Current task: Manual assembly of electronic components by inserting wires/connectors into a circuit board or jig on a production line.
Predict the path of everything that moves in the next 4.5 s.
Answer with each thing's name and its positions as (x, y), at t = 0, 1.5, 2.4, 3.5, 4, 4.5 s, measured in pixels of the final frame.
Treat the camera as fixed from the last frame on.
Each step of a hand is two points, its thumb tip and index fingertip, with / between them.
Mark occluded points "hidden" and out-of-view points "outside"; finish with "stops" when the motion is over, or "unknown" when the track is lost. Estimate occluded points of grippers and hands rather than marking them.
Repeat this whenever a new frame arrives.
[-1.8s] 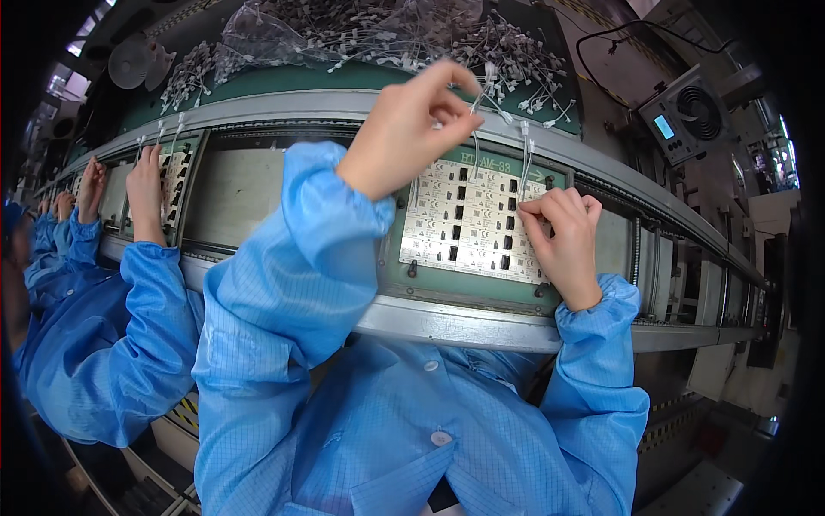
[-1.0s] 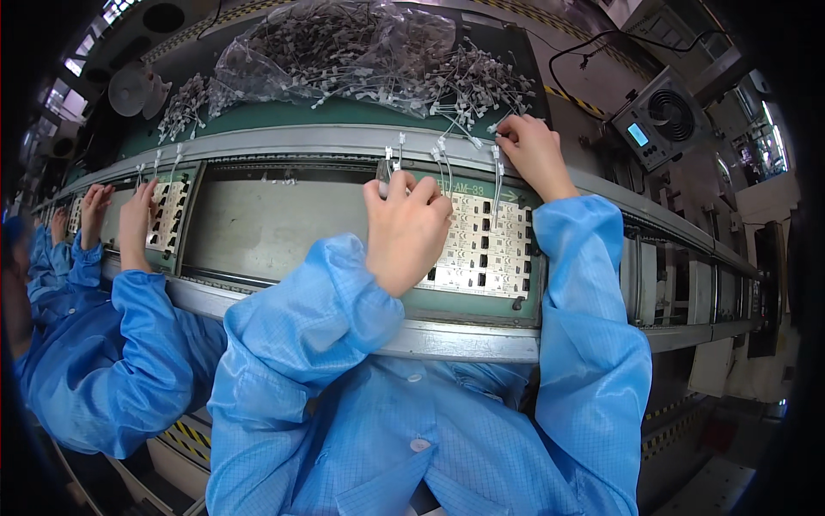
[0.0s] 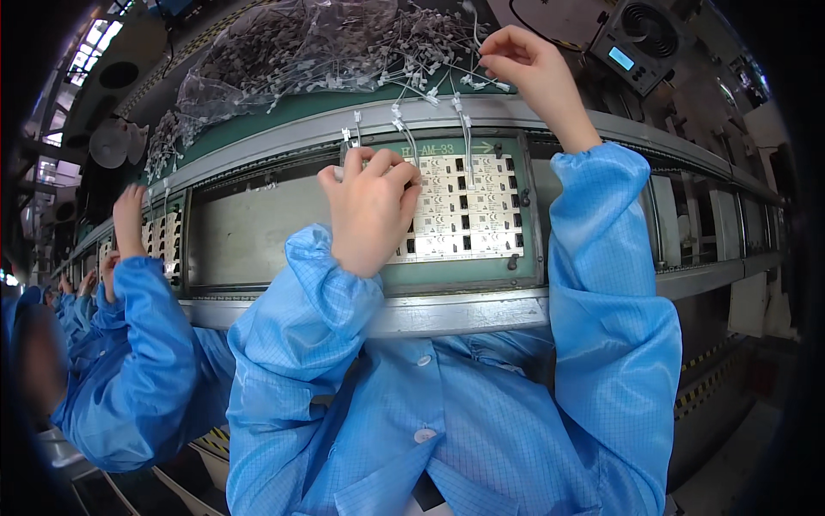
grey wire with white connector: (348, 141) (348, 158) (348, 158) (348, 158) (348, 158) hidden
grey wire with white connector: (474, 28) (456, 159) stops
grey wire with white connector: hidden (390, 86) (346, 182) (355, 186) (354, 184) (364, 182)
grey wire with white connector: hidden hidden hidden (482, 76) (517, 125) (486, 152)
left hand: (411, 189)/(413, 181) (391, 88)/(396, 81) (354, 233)/(356, 225) (370, 235)/(368, 230) (363, 235)/(369, 227) (360, 129)/(360, 124)
right hand: (486, 64)/(483, 55) (487, 196)/(488, 189) (500, 195)/(496, 192) (510, 47)/(498, 41) (527, 96)/(529, 96) (532, 166)/(528, 159)

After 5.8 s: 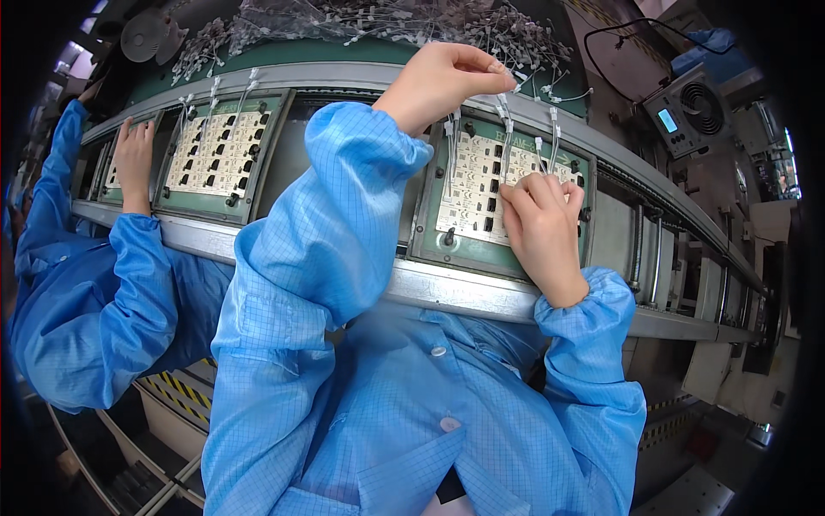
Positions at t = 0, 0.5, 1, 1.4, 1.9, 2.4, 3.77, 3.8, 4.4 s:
grey wire with white connector: (503, 74) (449, 125) (460, 174) (452, 165) (453, 169) (455, 184) (466, 180) (466, 180) hidden
grey wire with white connector: hidden hidden (533, 76) (584, 68) (595, 144) (589, 184) (568, 192) stops
left hand: (507, 84)/(504, 79) (421, 183)/(447, 158) (426, 220)/(438, 207) (431, 222)/(435, 215) (437, 231)/(439, 219) (436, 244)/(450, 235) (485, 69)/(481, 63) (486, 68)/(481, 62) (502, 57)/(500, 45)
right hand: (510, 203)/(507, 195) (548, 146)/(543, 142) (547, 76)/(554, 79) (611, 64)/(606, 59) (619, 148)/(604, 137) (596, 186)/(594, 181) (573, 223)/(575, 221) (569, 226)/(571, 225) (560, 238)/(556, 232)

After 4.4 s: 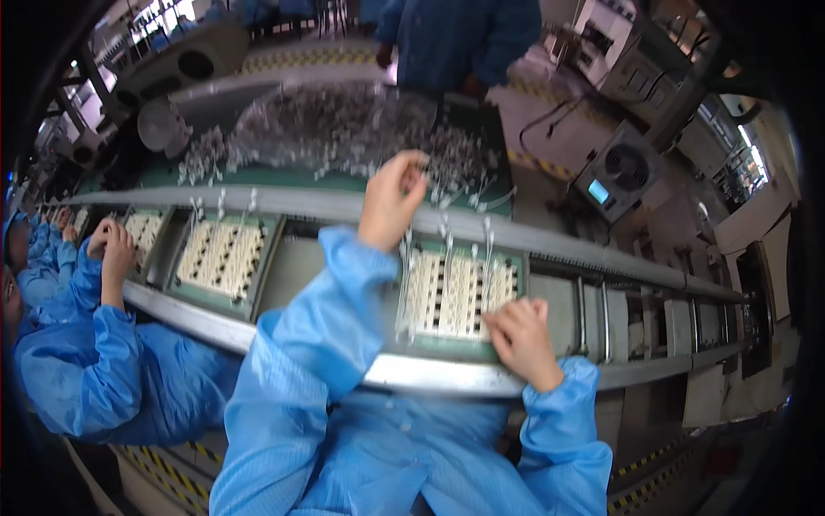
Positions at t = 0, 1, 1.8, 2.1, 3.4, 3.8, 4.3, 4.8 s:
grey wire with white connector: (420, 172) (437, 236) (440, 247) (441, 251) (455, 272) (457, 259) (455, 268) (456, 276)
grey wire with white connector: (499, 200) (498, 204) (533, 190) (529, 208) (523, 218) stops
left hand: (424, 180)/(423, 169) (427, 259)/(433, 253) (437, 276)/(440, 271) (435, 295)/(439, 291) (438, 312)/(440, 308) (440, 303)/(437, 298) (439, 305)/(436, 301) (442, 334)/(443, 322)
right hand: (492, 326)/(488, 321) (512, 202)/(506, 184) (555, 207)/(556, 201) (543, 220)/(545, 218) (529, 225)/(535, 221) (530, 224)/(536, 220) (529, 226)/(535, 222) (537, 233)/(542, 230)

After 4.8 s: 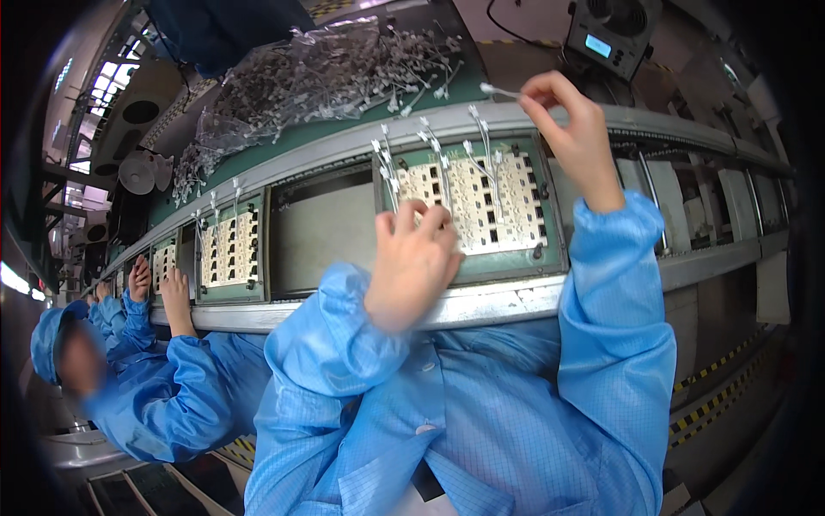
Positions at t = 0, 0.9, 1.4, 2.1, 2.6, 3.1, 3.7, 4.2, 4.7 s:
grey wire with white connector: (505, 93) (525, 172) (525, 174) (505, 186) stops
grey wire with white connector: hidden (393, 78) (339, 26) (445, 167) (403, 205) (380, 231) (458, 191) (454, 190) (452, 198)
left hand: (455, 253)/(452, 239) (375, 87)/(375, 78) (330, 25)/(328, 17) (426, 202)/(438, 179) (375, 231)/(379, 218) (371, 251)/(371, 237) (458, 242)/(461, 232) (455, 241)/(455, 237) (461, 259)/(459, 251)
right hand: (528, 104)/(535, 99) (552, 214)/(547, 204) (554, 211)/(551, 204) (522, 229)/(522, 225) (524, 235)/(527, 232) (527, 238)/(528, 236) (545, 243)/(533, 237) (570, 239)/(561, 232) (572, 238)/(563, 231)

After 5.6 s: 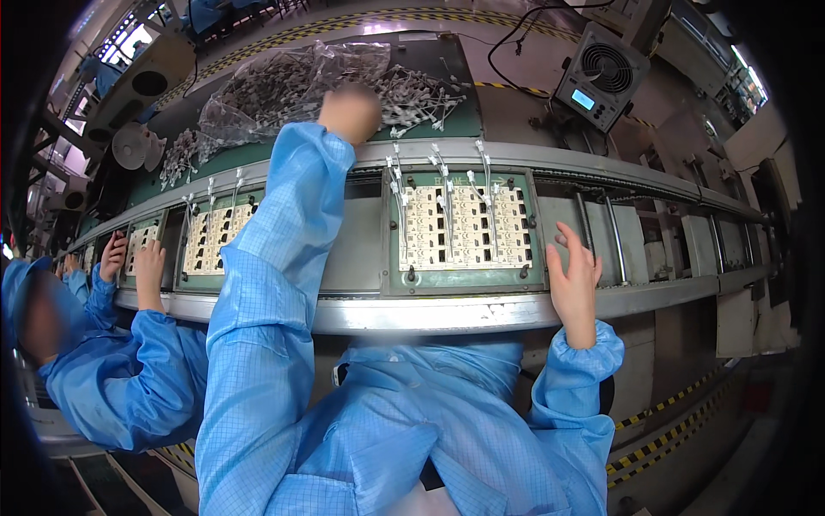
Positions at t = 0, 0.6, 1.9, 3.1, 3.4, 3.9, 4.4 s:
left hand: (368, 128)/(368, 121) (439, 161)/(422, 148) (469, 183)/(455, 170) (468, 174)/(467, 166) (420, 155)/(402, 152) (439, 156)/(445, 155) (454, 164)/(457, 165)
right hand: (552, 249)/(561, 224) (552, 240)/(566, 210) (478, 148)/(483, 144) (512, 175)/(517, 173) (510, 169)/(515, 167) (461, 187)/(470, 184) (478, 183)/(485, 181)

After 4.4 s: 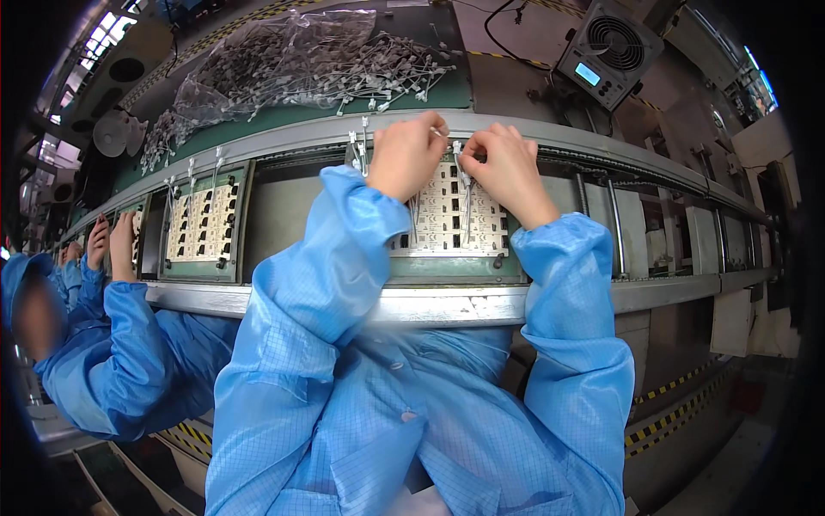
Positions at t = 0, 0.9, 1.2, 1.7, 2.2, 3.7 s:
green jig with circuit board panel: (438, 214) (438, 214) (438, 214) (438, 214) (438, 214) (636, 212)
left hand: (439, 139)/(443, 139) (380, 138)/(372, 132) (390, 144)/(392, 136) (389, 144)/(395, 136) (379, 149)/(391, 150) (163, 211)/(161, 206)
right hand: (465, 159)/(474, 157) (417, 143)/(433, 139) (417, 144)/(430, 142) (411, 150)/(418, 147) (410, 154)/(416, 150) (575, 250)/(561, 228)

